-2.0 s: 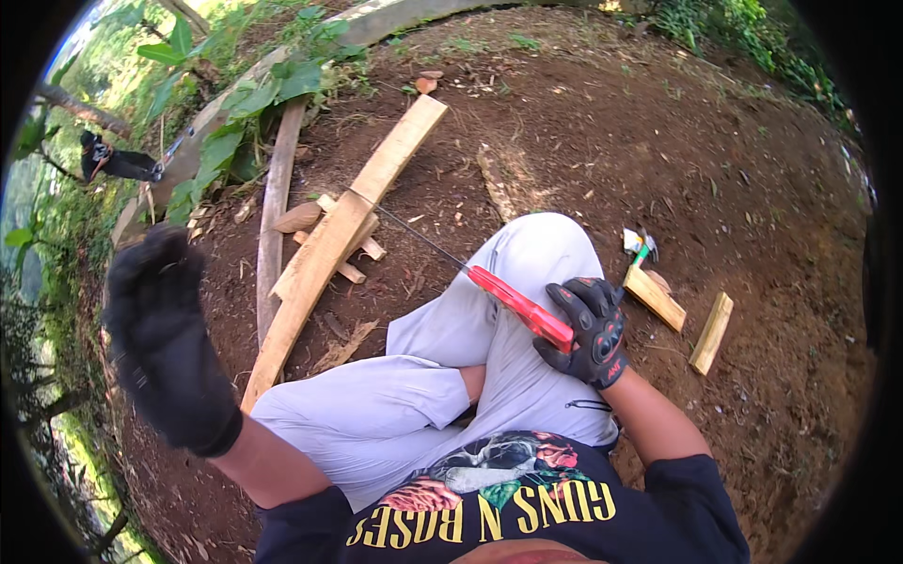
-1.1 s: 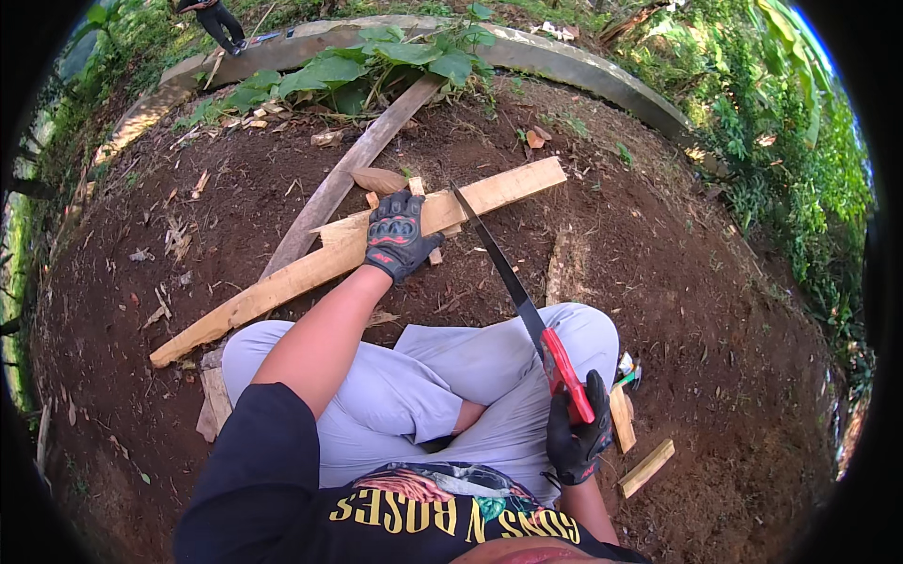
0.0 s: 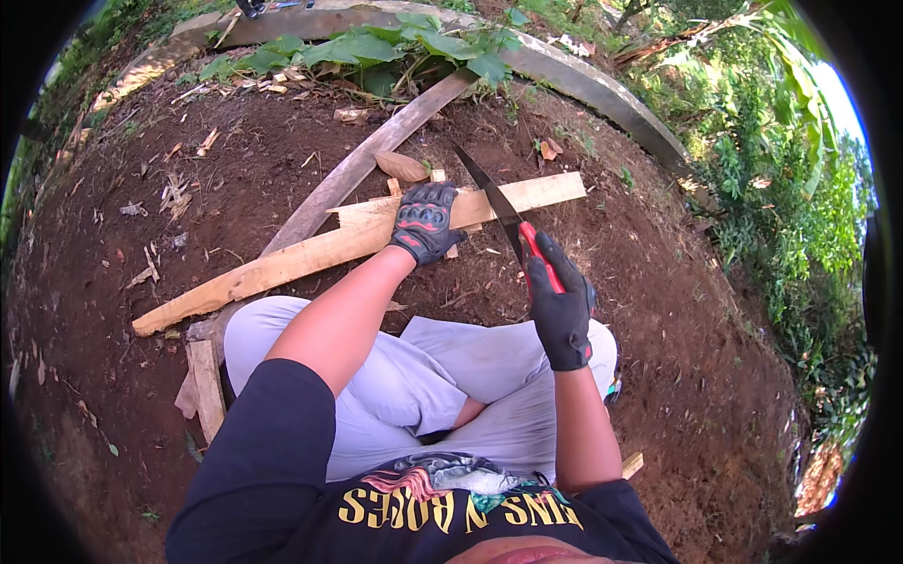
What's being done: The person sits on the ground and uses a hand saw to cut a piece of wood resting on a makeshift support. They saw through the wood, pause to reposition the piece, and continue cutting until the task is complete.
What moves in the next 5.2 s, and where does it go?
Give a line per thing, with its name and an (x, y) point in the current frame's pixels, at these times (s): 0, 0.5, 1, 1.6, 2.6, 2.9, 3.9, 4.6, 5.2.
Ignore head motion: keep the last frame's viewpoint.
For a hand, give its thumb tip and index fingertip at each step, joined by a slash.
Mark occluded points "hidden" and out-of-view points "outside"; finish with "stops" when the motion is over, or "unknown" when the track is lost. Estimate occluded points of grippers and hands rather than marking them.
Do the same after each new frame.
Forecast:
hand saw with red handle: (511, 219) (508, 220) (556, 303) (500, 203) (498, 201) (549, 290) (497, 201) (565, 221) (556, 202)
long pale wooden plank: (370, 237) (371, 233) (376, 232) (370, 235) (370, 236) (369, 234) (367, 236) (372, 231) (395, 221)
right hand: (536, 263)/(543, 239) (522, 264)/(533, 241) (587, 366)/(595, 333) (517, 252)/(527, 229) (516, 246)/(527, 221) (578, 349)/(586, 317) (511, 245)/(523, 219) (599, 267)/(604, 241) (556, 258)/(573, 234)

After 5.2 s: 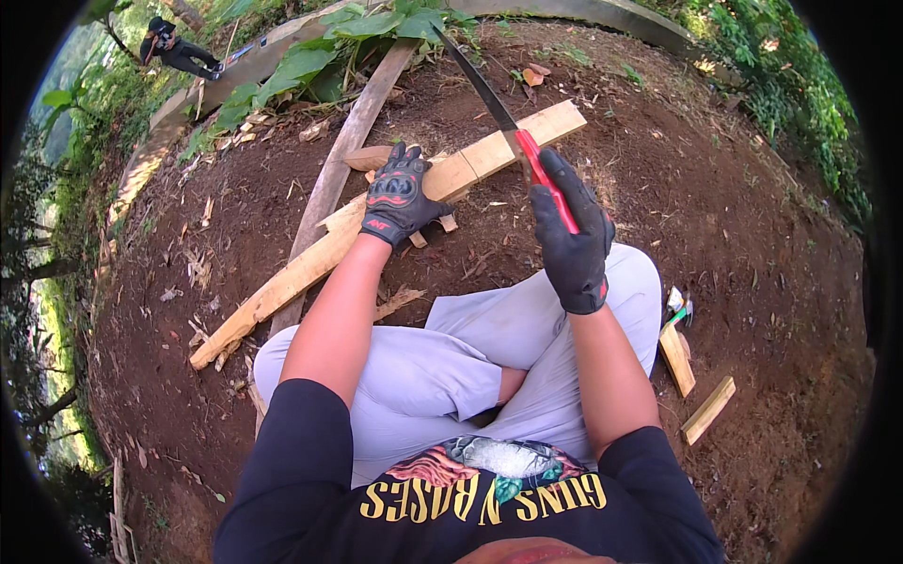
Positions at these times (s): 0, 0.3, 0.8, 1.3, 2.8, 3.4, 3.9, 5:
hand saw with red handle: (514, 131) (504, 137) (495, 141) (469, 148) (505, 217) (491, 201) (444, 121) (444, 129)
long pale wooden plank: (381, 214) (383, 207) (376, 190) (370, 199) (362, 209) stops
left hand: (448, 207)/(427, 163) (439, 198)/(418, 164) (425, 176)/(406, 168) (435, 175)/(408, 174) (435, 173)/(411, 165) stops
right hand: (539, 194)/(551, 159) (522, 194)/(532, 159) (513, 197)/(522, 161) (498, 206)/(505, 169) (541, 277)/(544, 232) (525, 265)/(530, 222) (465, 159)/(473, 129) (472, 183)/(478, 146)

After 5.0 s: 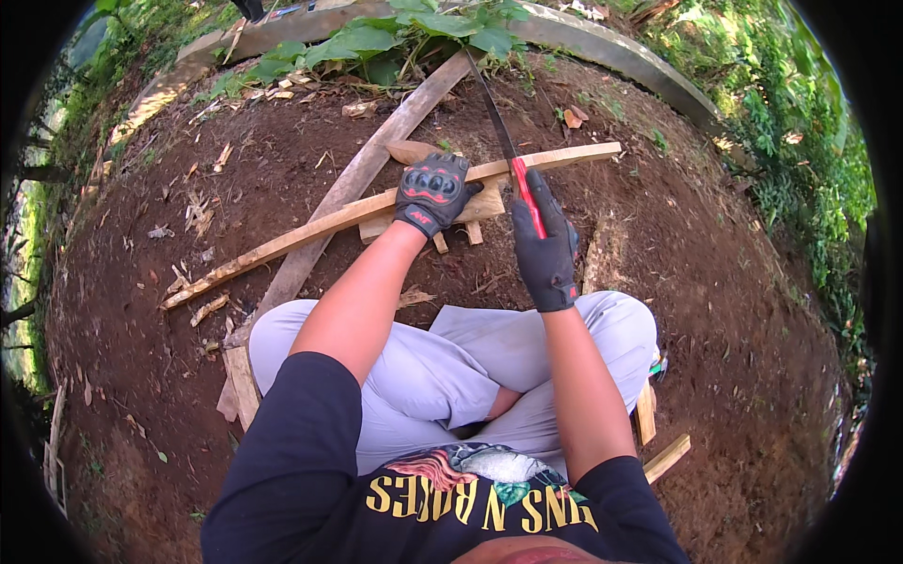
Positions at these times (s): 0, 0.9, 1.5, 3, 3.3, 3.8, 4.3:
hand saw with red handle: (509, 149) (508, 141) (523, 191) (544, 269) (522, 209) (527, 227) (507, 141)
right hand: (521, 207)/(534, 175) (516, 192)/(531, 162) (540, 244)/(554, 208) (564, 342)/(579, 304) (545, 269)/(558, 234) (547, 293)/(560, 253) (517, 190)/(530, 160)

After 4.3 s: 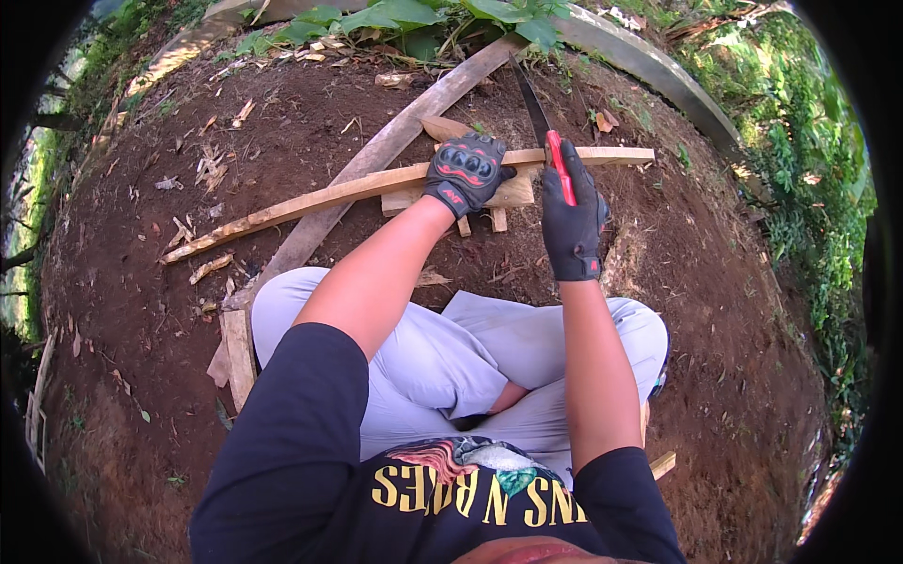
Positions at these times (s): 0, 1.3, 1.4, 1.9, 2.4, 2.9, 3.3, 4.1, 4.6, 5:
hand saw with red handle: (545, 133) (567, 256) (575, 273) (541, 142) (552, 178) (558, 210) (547, 171) (550, 175) (545, 146) (569, 274)
long pale wooden plank: (409, 176) (403, 178) (403, 178) (400, 181) (405, 193) (402, 199) (405, 193) stops
left hand: (510, 174)/(491, 158) (508, 172)/(487, 157) (510, 173)/(491, 156) (504, 167)/(484, 153) (505, 185)/(488, 166) (516, 186)/(506, 168) (517, 184)/(507, 168) (515, 185)/(503, 168) (521, 189)/(508, 171) (511, 185)/(499, 168)
right hand: (549, 183)/(565, 154) (575, 328)/(596, 290) (583, 350)/(606, 311) (554, 190)/(571, 162) (566, 237)/(581, 201) (585, 269)/(598, 234) (562, 228)/(578, 194) (560, 237)/(574, 200) (554, 199)/(569, 167) (581, 350)/(598, 311)

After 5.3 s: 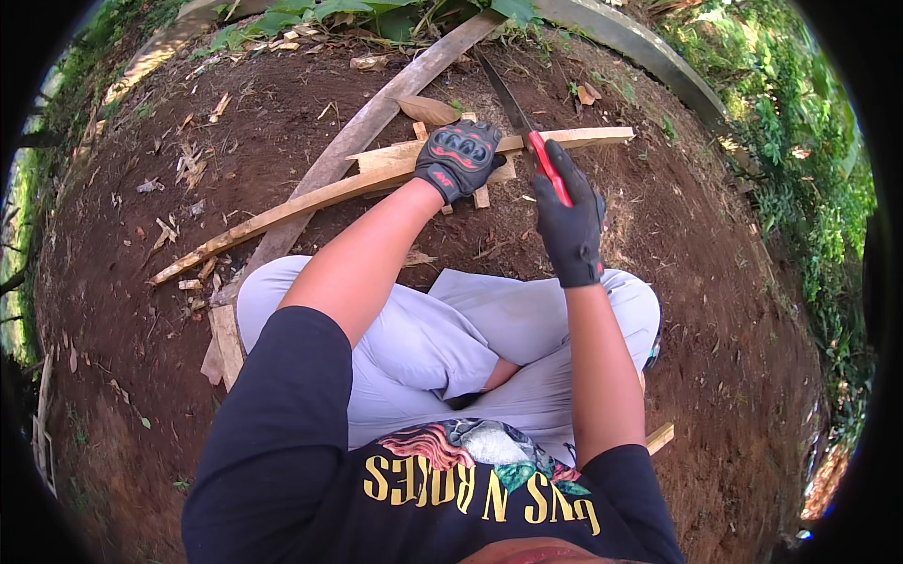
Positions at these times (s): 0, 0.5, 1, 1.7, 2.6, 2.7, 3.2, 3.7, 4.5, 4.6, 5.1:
hand saw with red handle: (526, 130) (544, 224) (535, 155) (527, 175) (628, 117) (560, 87) (462, 94) (449, 103) (438, 104) (429, 106) (418, 96)
long pale wooden plank: (391, 173) (385, 174) (391, 173) (349, 186) (374, 185) stops
left hand: (498, 161)/(484, 146) (496, 160)/(483, 145) (496, 161)/(483, 145) (486, 153)/(468, 130) (532, 125)/(520, 98) (518, 101)/(524, 99) (473, 99)/(478, 93) (462, 97)/(470, 101) (444, 86)/(453, 86) (427, 82)/(441, 83) (421, 73)/(437, 78)
right hand: (541, 185)/(551, 151) (555, 297)/(571, 253) (545, 220)/(561, 182) (523, 228)/(540, 192) (583, 166)/(619, 131) (537, 171)/(565, 121) (574, 145)/(595, 141) (532, 176)/(565, 166) (534, 175)/(563, 165) (529, 168)/(563, 160) (528, 156)/(549, 144)

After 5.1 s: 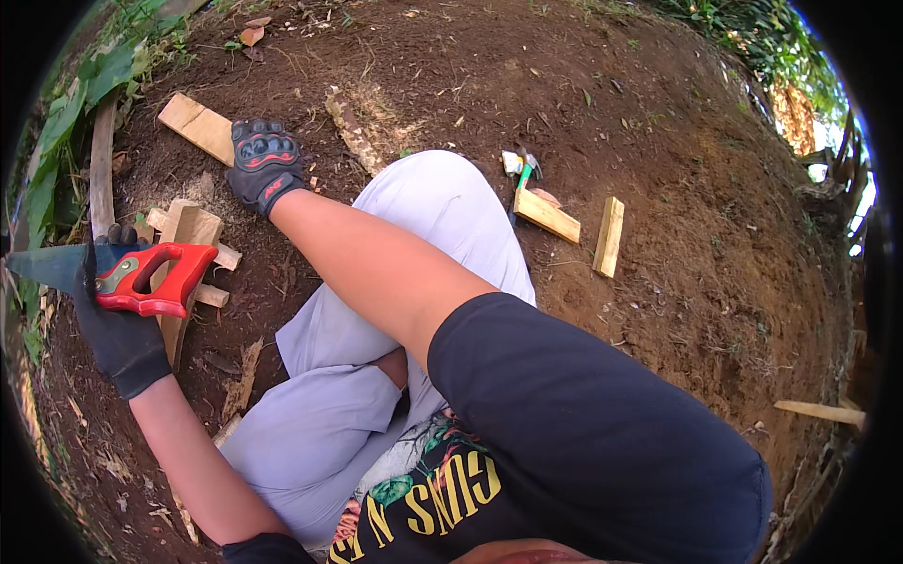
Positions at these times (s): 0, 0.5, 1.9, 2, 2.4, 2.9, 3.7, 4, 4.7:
hand saw with red handle: (106, 274) (102, 251) (116, 247) (120, 245) (104, 257) (107, 457) (149, 448) (151, 431) (136, 399)
short pale wooden offcut: (209, 133) (417, 58) (554, 215) (564, 218) (542, 208) (553, 215) (533, 196) (531, 193) (525, 189)
left hand: (85, 266)/(101, 236) (95, 240)/(113, 215) (114, 237)/(129, 217) (114, 237)/(130, 217) (96, 247)/(111, 224) (128, 501)/(103, 469) (140, 451)/(148, 419) (136, 424)/(148, 402) (143, 385)/(160, 373)
right hand: (234, 162)/(241, 127) (474, 78)/(456, 78) (556, 228)/(556, 205) (558, 217)/(556, 195) (536, 212)/(533, 185) (519, 208)/(516, 185) (519, 198)/(520, 168) (520, 198)/(524, 164) (515, 189)/(524, 163)

